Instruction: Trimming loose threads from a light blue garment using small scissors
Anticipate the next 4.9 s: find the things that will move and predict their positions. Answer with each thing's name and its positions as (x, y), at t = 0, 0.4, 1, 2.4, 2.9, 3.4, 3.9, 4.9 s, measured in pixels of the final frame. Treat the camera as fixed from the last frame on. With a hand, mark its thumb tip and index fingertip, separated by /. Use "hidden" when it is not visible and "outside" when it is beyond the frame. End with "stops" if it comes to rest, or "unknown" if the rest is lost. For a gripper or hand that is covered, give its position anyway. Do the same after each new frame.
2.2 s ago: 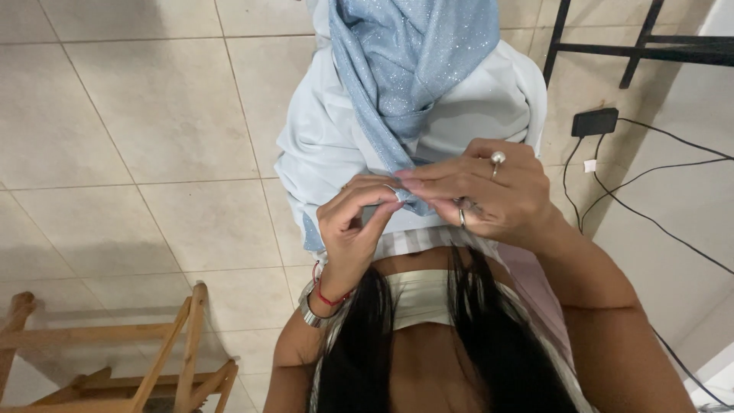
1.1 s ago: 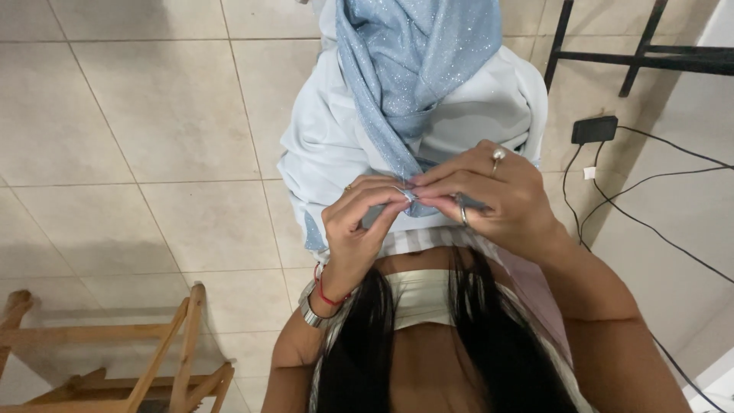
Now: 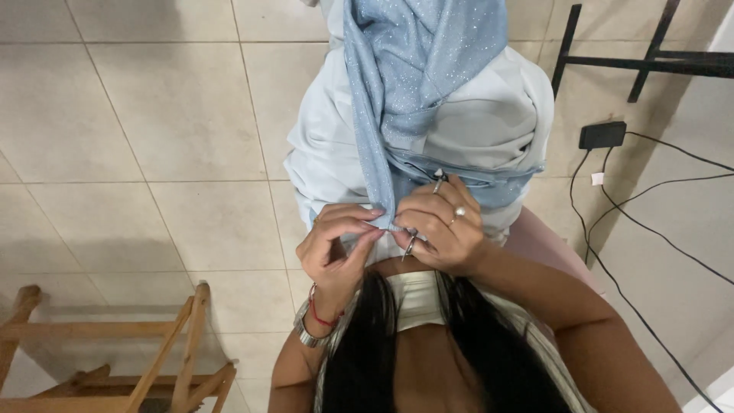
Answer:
small metal scissors: (417, 229) (421, 233) (420, 235) (448, 277) (419, 261) (416, 259) (416, 258) (425, 233)
left hand: (385, 224)/(373, 228) (389, 230)/(385, 228) (385, 226)/(388, 226) (386, 226)/(384, 225) (399, 228)/(397, 227) (399, 229)/(397, 227) (398, 230)/(398, 230) (385, 221)/(386, 224)
right hand: (389, 221)/(397, 223) (401, 228)/(399, 232) (398, 227)/(398, 234) (428, 327)/(419, 297) (397, 300)/(399, 294) (394, 300)/(396, 290) (392, 293)/(395, 285) (398, 223)/(401, 217)

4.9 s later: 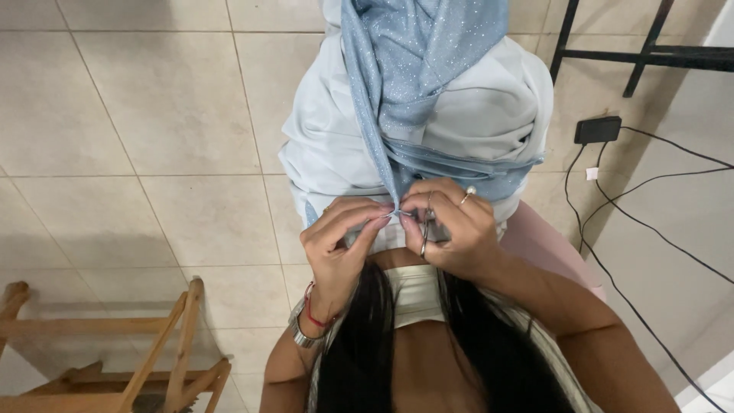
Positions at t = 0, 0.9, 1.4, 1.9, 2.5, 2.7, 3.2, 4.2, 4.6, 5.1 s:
light blue sparkly garment: (413, 109) (414, 109) (404, 100) (396, 105) (397, 109) (400, 106) (392, 109) (407, 95) (410, 94) (408, 101)
small metal scissors: (427, 224) (423, 229) (391, 209) (393, 216) (396, 214) (437, 175) (443, 88) stops
left hand: (387, 212)/(388, 214) (355, 204)/(357, 203) (319, 198)/(337, 193) (364, 207)/(360, 216) (343, 200)/(336, 200) (341, 200)/(338, 195) (335, 199)/(329, 214) (452, 172)/(452, 178) (465, 181)/(458, 181) (408, 191)/(413, 191)
right hand: (399, 214)/(403, 207) (385, 226)/(408, 221) (378, 214)/(381, 202) (372, 215)/(377, 208) (375, 222)/(375, 208) (395, 194)/(389, 147) (438, 117)/(434, 51) (516, 166)/(514, 161) (521, 172)/(519, 162) (516, 149)/(515, 139)

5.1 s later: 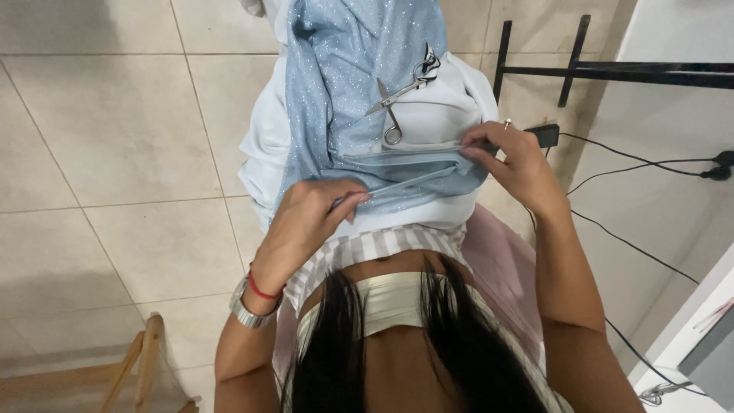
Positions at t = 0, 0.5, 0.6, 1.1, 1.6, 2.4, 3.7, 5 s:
left hand: (367, 197)/(373, 197) (338, 210)/(343, 216) (335, 211)/(340, 218) (333, 221)/(337, 228) (336, 218)/(339, 225) (333, 203)/(336, 211) (296, 239)/(301, 233) (328, 223)/(328, 216)
right hand: (465, 153)/(462, 144) (466, 156)/(463, 149) (467, 155)/(466, 150) (387, 209)/(380, 198) (436, 188)/(428, 181) (472, 164)/(481, 154) (349, 230)/(347, 225) (351, 219)/(354, 222)

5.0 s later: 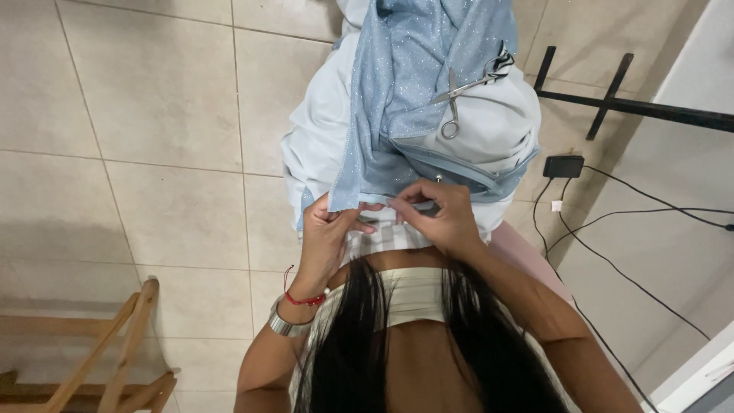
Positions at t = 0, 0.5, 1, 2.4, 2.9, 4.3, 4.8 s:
light blue sparkly garment: (409, 109) (410, 110) (411, 107) (425, 108) (421, 109) stops
left hand: (364, 205)/(365, 198) (366, 204)/(366, 197) (370, 205)/(368, 194) (374, 200)/(370, 207) (366, 206)/(364, 216) (359, 207)/(363, 204) (359, 206)/(360, 203)
right hand: (392, 203)/(395, 206) (387, 205)/(391, 207) (380, 197)/(386, 198) (419, 196)/(421, 202) (390, 206)/(401, 192) (359, 183)/(364, 175) (374, 202)/(376, 196)

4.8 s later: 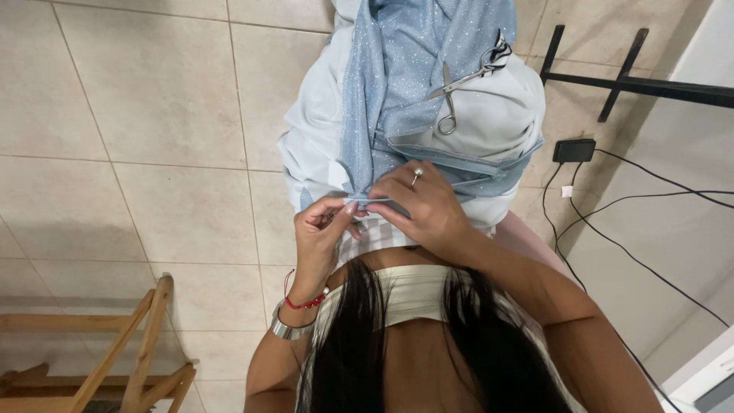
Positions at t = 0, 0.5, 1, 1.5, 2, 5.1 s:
light blue sparkly garment: (411, 106) (410, 107) (411, 108) (410, 107) (409, 105) (421, 61)
left hand: (356, 206)/(357, 202) (357, 209)/(357, 202) (354, 207)/(357, 201) (354, 206)/(356, 202) (350, 200)/(352, 198) (345, 138)/(352, 160)
right hand: (368, 203)/(370, 197) (368, 202)/(375, 202) (372, 202)/(377, 202) (372, 201)/(377, 201) (370, 201)/(375, 200) outside

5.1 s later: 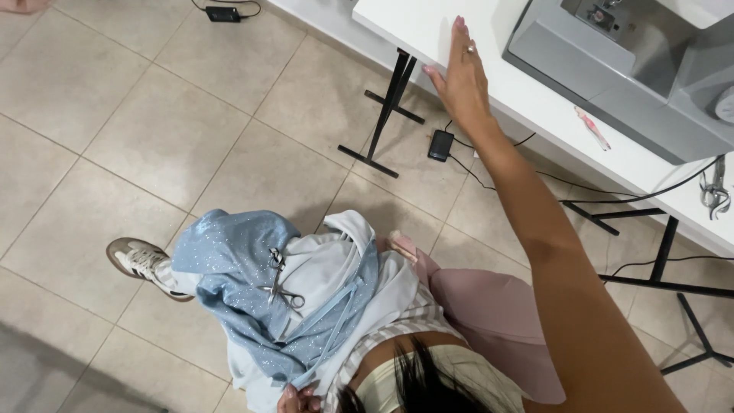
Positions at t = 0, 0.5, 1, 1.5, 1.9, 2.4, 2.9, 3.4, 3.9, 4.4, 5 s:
light blue sparkly garment: (275, 298) (274, 302) (269, 312) (242, 348) (242, 352) (219, 371) (231, 361) (233, 360) (207, 368) (215, 349) (215, 344)
left hand: (286, 385)/(308, 384) (284, 397)/(293, 396) (287, 403)/(295, 401) outside outside outside outside outside outside outside outside
right hand: (426, 70)/(463, 20) (441, 85)/(453, 48) (480, 98)/(492, 81) (310, 222)/(316, 216) outside (286, 345)/(287, 341) (299, 353)/(301, 349) (311, 365)/(310, 360) (307, 299)/(303, 296) (269, 350)/(268, 348) (308, 336)/(318, 336)

